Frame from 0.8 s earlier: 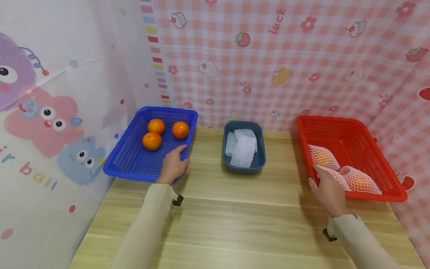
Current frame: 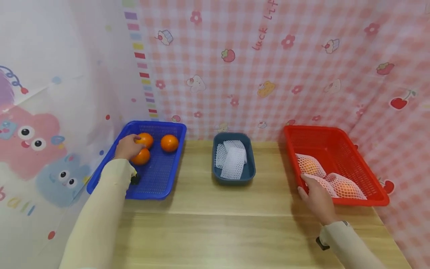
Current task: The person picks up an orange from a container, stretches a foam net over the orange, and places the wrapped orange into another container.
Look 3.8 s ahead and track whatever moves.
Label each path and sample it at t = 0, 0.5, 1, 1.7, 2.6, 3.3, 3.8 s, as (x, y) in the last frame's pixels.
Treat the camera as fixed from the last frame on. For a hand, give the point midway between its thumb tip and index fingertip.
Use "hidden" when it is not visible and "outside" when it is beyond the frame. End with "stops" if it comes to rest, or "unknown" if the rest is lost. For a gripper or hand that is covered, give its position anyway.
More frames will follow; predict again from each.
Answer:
orange: (140, 156) (142, 158) (147, 159) (180, 147) (206, 187) (204, 189) (204, 189)
left hand: (145, 142) (147, 153) (153, 155) (185, 143) (209, 182) (205, 170) (180, 161)

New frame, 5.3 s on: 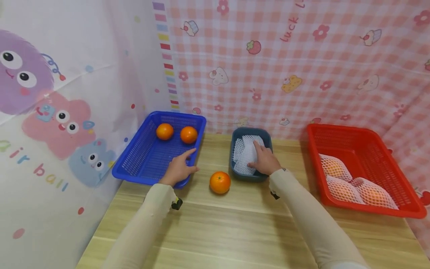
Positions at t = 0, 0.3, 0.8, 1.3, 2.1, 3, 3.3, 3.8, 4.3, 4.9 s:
orange: (220, 182) (220, 182) (220, 182) (220, 182) (220, 182) (220, 182) (220, 182) (220, 182) (221, 182) (228, 164)
white foam net: (247, 159) (246, 159) (249, 150) (243, 162) (242, 173) (241, 176) (241, 177) (244, 180) (248, 182) (248, 183)
left hand: (197, 157) (197, 156) (198, 156) (222, 149) (236, 174) (237, 172) (236, 172) (236, 168) (222, 172) (227, 159)
right hand: (249, 152) (250, 153) (253, 144) (244, 156) (244, 172) (238, 172) (243, 172) (239, 174) (244, 177) (243, 176)

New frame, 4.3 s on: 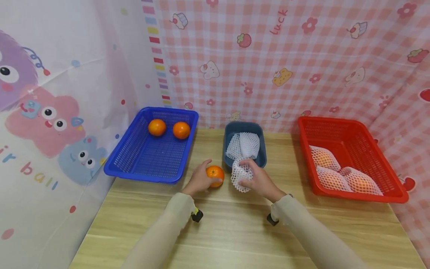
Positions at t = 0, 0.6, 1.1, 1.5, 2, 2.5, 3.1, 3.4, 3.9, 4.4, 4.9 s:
orange: (214, 176) (221, 158) (238, 167) (234, 169) (232, 170) (228, 166) (230, 165) (232, 165) (227, 159) (232, 173) (235, 174)
white foam net: (241, 176) (241, 176) (240, 181) (241, 177) (236, 168) (232, 162) (232, 158) (232, 159) (228, 158) (230, 173) (231, 175)
left hand: (215, 166) (219, 153) (233, 162) (231, 165) (229, 161) (225, 158) (230, 160) (227, 158) (220, 158) (222, 168) (223, 169)
right hand: (237, 171) (236, 170) (236, 166) (241, 162) (242, 162) (237, 167) (239, 159) (242, 160) (231, 169) stops

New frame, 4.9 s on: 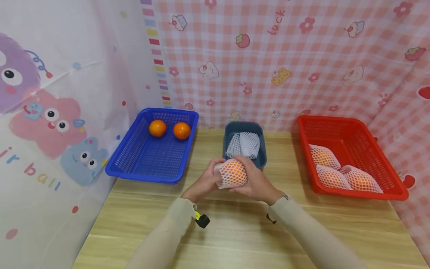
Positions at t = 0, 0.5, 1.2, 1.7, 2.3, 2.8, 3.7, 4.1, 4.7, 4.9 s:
orange: (234, 173) (242, 169) (267, 166) (325, 131) (353, 135) (346, 154) (348, 156) stops
white foam net: (231, 174) (239, 170) (264, 166) (320, 130) (349, 134) (344, 153) (351, 156) stops
left hand: (223, 168) (208, 153) (190, 157) (190, 157) (190, 157) (189, 158) (190, 157) (190, 157) (189, 159) (188, 163)
right hand: (230, 172) (238, 168) (262, 164) (316, 130) (345, 133) (339, 150) (313, 139) (303, 163) (305, 167) (305, 167)

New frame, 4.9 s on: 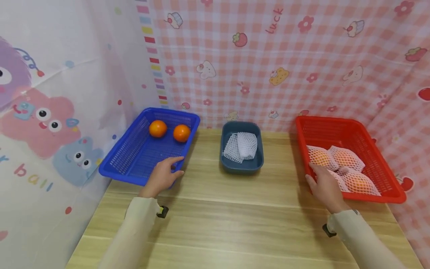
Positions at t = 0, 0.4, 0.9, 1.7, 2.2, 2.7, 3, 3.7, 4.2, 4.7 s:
orange: (182, 134) (182, 134) (182, 134) (191, 143) (182, 139) (195, 137) (210, 151) (220, 177) stops
left hand: (184, 163) (182, 170) (183, 138) (186, 142) (182, 140) (195, 136) (210, 149) (220, 174) (221, 177) (220, 173)

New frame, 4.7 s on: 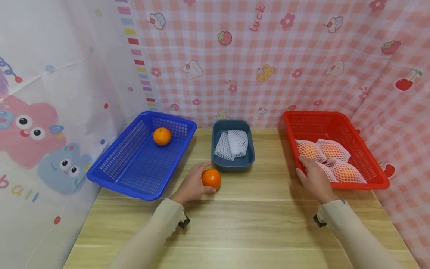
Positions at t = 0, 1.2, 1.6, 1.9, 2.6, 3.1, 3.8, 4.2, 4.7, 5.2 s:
white foam net: (238, 143) (238, 143) (235, 143) (237, 143) (237, 133) (232, 133) (222, 149) (224, 154) (224, 162) (231, 166)
left hand: (212, 173) (180, 160) (180, 160) (179, 160) (180, 156) (209, 151) (217, 147) (217, 152) (218, 155) (210, 166)
right hand: (292, 162) (248, 132) (235, 142) (236, 147) (239, 128) (235, 127) (226, 145) (221, 149) (221, 158) (230, 163)

